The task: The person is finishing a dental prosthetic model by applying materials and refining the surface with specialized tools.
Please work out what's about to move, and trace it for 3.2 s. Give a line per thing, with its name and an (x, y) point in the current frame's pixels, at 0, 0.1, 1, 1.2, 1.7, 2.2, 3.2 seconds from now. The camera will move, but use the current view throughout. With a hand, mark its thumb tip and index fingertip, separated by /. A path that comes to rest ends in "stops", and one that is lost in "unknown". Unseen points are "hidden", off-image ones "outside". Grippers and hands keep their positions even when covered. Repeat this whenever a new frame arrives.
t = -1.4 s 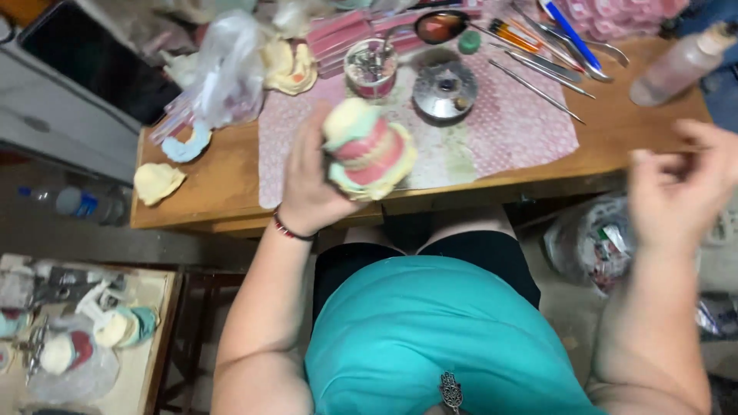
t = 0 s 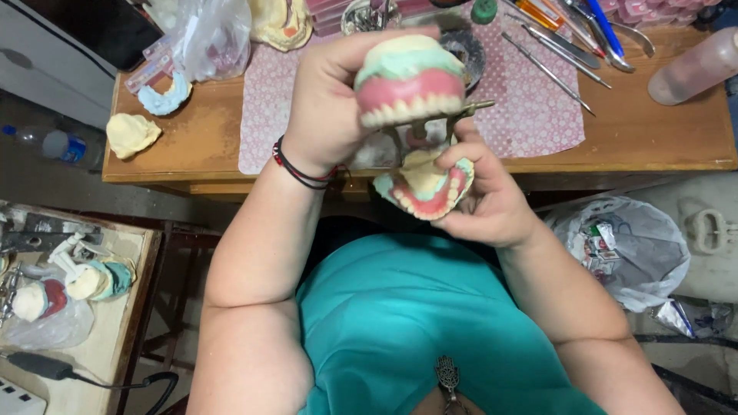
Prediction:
denture model on metal articulator: (420, 129) (432, 138) (507, 178) (539, 190) outside outside hidden
left hand: (436, 98)/(426, 27) (443, 107)/(440, 51) (518, 131)/(542, 112) (566, 146)/(595, 129) (622, 218)/(665, 209) (506, 231)/(522, 216) (604, 319)/(618, 298)
right hand: (437, 222)/(442, 166) (437, 209)/(446, 149) (513, 248)/(519, 175) (529, 246)/(551, 191) outside outside outside

